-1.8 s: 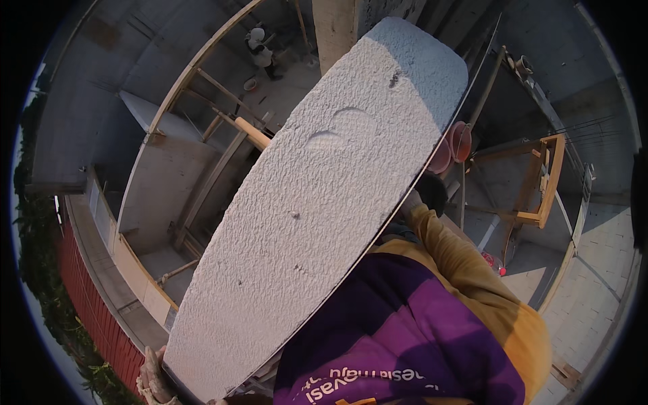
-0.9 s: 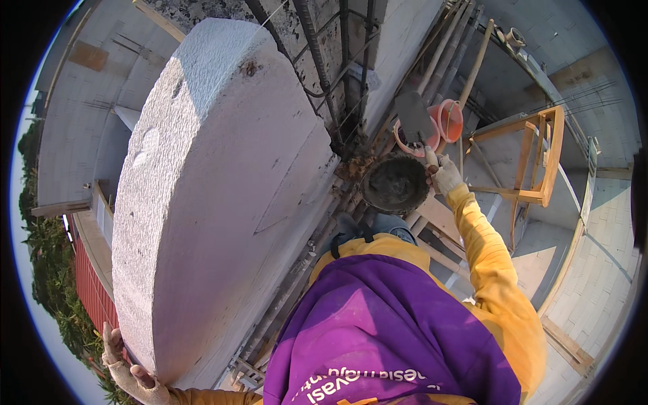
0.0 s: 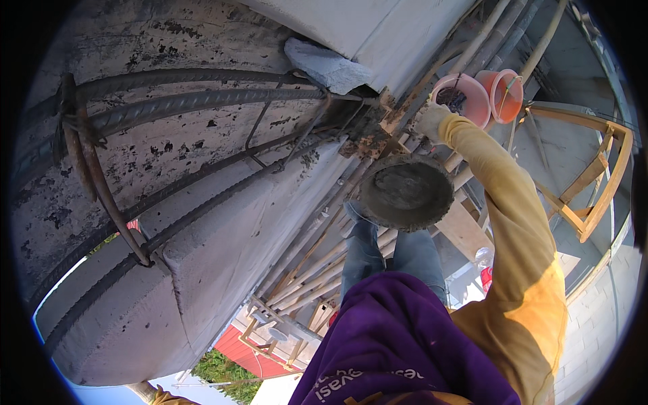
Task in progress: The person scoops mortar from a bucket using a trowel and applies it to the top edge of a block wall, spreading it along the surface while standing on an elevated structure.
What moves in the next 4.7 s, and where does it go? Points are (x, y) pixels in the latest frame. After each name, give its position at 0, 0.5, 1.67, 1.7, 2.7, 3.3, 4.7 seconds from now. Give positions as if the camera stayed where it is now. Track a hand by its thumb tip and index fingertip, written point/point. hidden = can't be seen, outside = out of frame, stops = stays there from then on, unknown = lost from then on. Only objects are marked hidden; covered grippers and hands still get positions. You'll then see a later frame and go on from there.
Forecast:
metal masonry trowel: (403, 134) (382, 119) (403, 119) (401, 119) (379, 124) (445, 198) (409, 189)
left hand: (110, 362)/(110, 351) (110, 359)/(110, 350) (111, 353)/(110, 345) (110, 352)/(109, 344) (115, 356)/(112, 346) (113, 353)/(103, 336) (106, 351)/(105, 338)
right hand: (434, 138)/(426, 131) (416, 127)/(409, 125) (431, 135)/(432, 133) (429, 136)/(431, 132) (393, 134)/(398, 130) (466, 222)/(467, 211) (425, 207)/(427, 204)

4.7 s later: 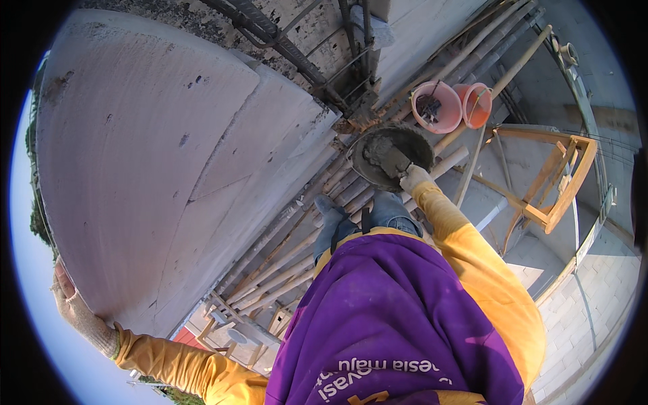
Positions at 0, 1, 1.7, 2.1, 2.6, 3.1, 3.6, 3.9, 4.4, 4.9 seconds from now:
metal masonry trowel: (393, 162) (383, 133) (420, 153) (406, 155) (394, 162) (399, 162) (380, 110) (385, 122) (423, 131) (367, 101)
left hand: (58, 272)/(61, 261) (64, 269)/(62, 257) (67, 272)/(63, 260) (65, 272)/(63, 264) (60, 273)/(63, 262) (62, 267)/(62, 253) (64, 267)/(62, 256) (65, 267)/(64, 259) (62, 271)/(69, 259) (70, 300)/(67, 290)
right hand: (406, 177)/(407, 177) (403, 128)/(411, 139) (439, 166)/(443, 160) (405, 171)/(411, 165) (404, 171)/(406, 168) (421, 177)/(421, 178) (399, 113)/(403, 124) (403, 125)/(410, 135) (439, 156)/(436, 143) (366, 123)/(366, 119)

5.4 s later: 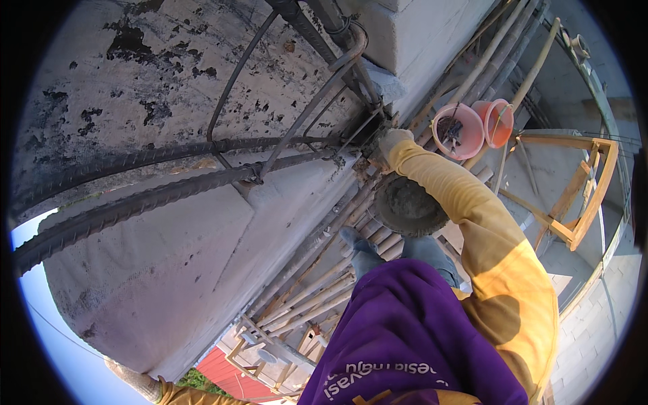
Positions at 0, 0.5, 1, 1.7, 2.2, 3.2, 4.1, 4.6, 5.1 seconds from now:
metal masonry trowel: (378, 147) (375, 140) (378, 134) (382, 148) (440, 189) (427, 201) (417, 201) (428, 207) (397, 156)
left hand: (111, 351)/(105, 338) (113, 352)/(108, 342) (112, 355)/(104, 344) (109, 339)/(109, 324) (103, 335)/(103, 317) (106, 337)/(102, 324) (105, 330)/(109, 318) (110, 333)/(108, 321) (109, 330)/(102, 318)
right hand: (386, 150)/(388, 146) (384, 160)/(384, 156) (380, 158)/(380, 153) (410, 171)/(405, 161) (462, 211)/(463, 206) (435, 214)/(437, 205) (442, 210)/(440, 208) (456, 217)/(468, 219) (427, 150)/(436, 154)

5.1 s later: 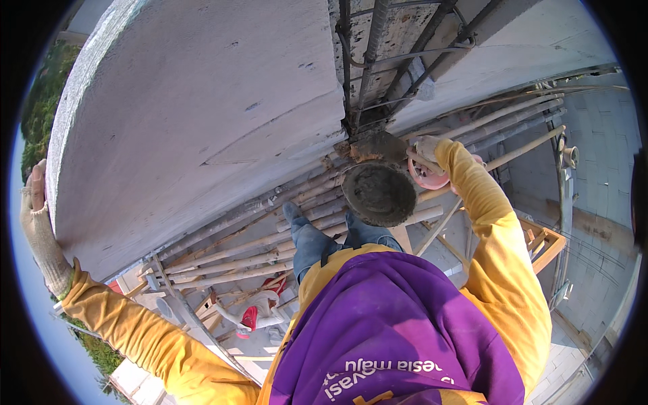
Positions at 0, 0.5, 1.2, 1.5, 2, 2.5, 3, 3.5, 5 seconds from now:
metal masonry trowel: (387, 149) (405, 191) (403, 189) (390, 199) (381, 203) (373, 201) (396, 199) (382, 139) (371, 134)
left hand: (39, 182)/(38, 166) (39, 182)/(42, 172) (40, 180)/(39, 162) (36, 188)/(33, 174) (32, 187)/(36, 174) (34, 171)/(41, 165) (34, 172)/(43, 162) (32, 160)/(46, 152) (33, 179)/(45, 173)
right hand: (414, 155)/(419, 161) (423, 217)/(424, 212) (398, 213)/(404, 205) (384, 219)/(389, 213) (385, 218)/(388, 216) (385, 220)/(385, 218) (402, 227)/(404, 225) (374, 161)/(381, 161) (376, 135)/(373, 137)

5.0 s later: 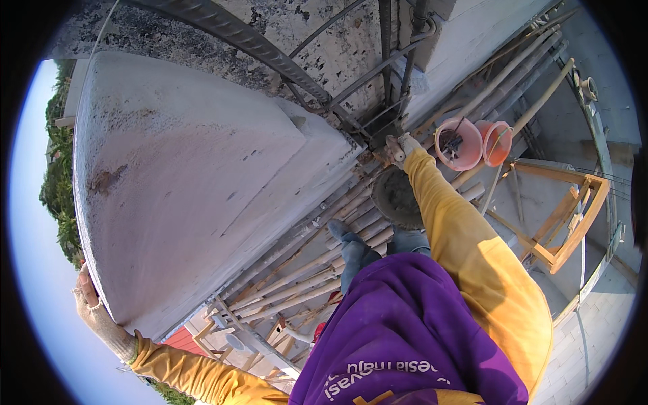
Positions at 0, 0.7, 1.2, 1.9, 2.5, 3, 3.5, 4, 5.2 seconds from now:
metal masonry trowel: (388, 136) (398, 140) (409, 177) (413, 187) (432, 197) (417, 193) (411, 194) (445, 197) (439, 300)
left hand: (80, 277)/(89, 266) (84, 284)/(87, 273) (78, 269)/(84, 256) (82, 279)/(79, 261) (85, 281)/(77, 258) (87, 284)/(79, 258) (88, 285)/(81, 263) (80, 312)/(76, 298) (371, 174)/(371, 176)
right hand: (394, 136)/(391, 138) (408, 160)/(408, 163) (418, 198)/(416, 190) (419, 203)/(420, 198) (432, 218)/(434, 211) (432, 224)/(435, 213) (428, 216)/(425, 207) (463, 235)/(460, 223) (399, 320)/(411, 318)

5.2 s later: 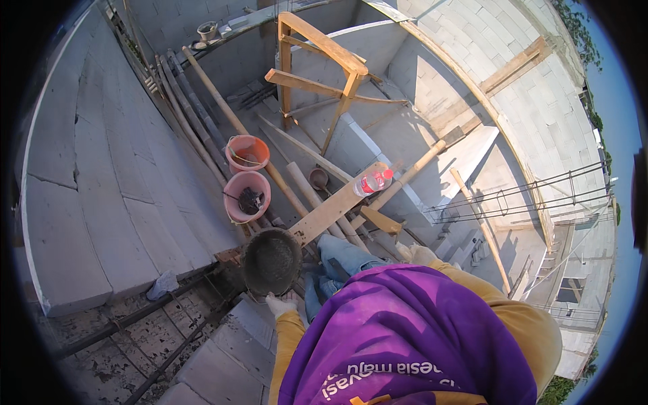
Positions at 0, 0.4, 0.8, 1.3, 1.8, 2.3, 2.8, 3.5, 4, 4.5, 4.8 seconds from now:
metal masonry trowel: (383, 222) (393, 222) (403, 219) (408, 225) (434, 209) (463, 166) (491, 211) (480, 111) (399, 45) (429, 112) (366, 53)
black mortar bucket: (271, 262) (271, 262) (271, 262) (262, 255) (243, 235) (202, 183) (202, 203) (182, 178) (163, 161) (137, 126) (123, 105)
left hand: (264, 293)/(270, 290) (260, 291)/(265, 289) (257, 279)/(266, 280) (248, 275)/(257, 276) (198, 256)/(215, 273) (119, 220)/(143, 246) (133, 213)/(149, 230) (164, 182)/(170, 197) (146, 164)/(152, 178) (112, 124)/(115, 140) (97, 101)/(99, 117)
right hand: (403, 264)/(403, 248) (407, 259)/(405, 243) (407, 256)/(409, 238) (414, 259)/(417, 246) (442, 235)/(444, 237) (464, 195)/(468, 198) (480, 227)/(481, 231) (462, 135)/(461, 144) (384, 83)/(391, 96) (410, 132)/(410, 147) (350, 82)/(355, 93)

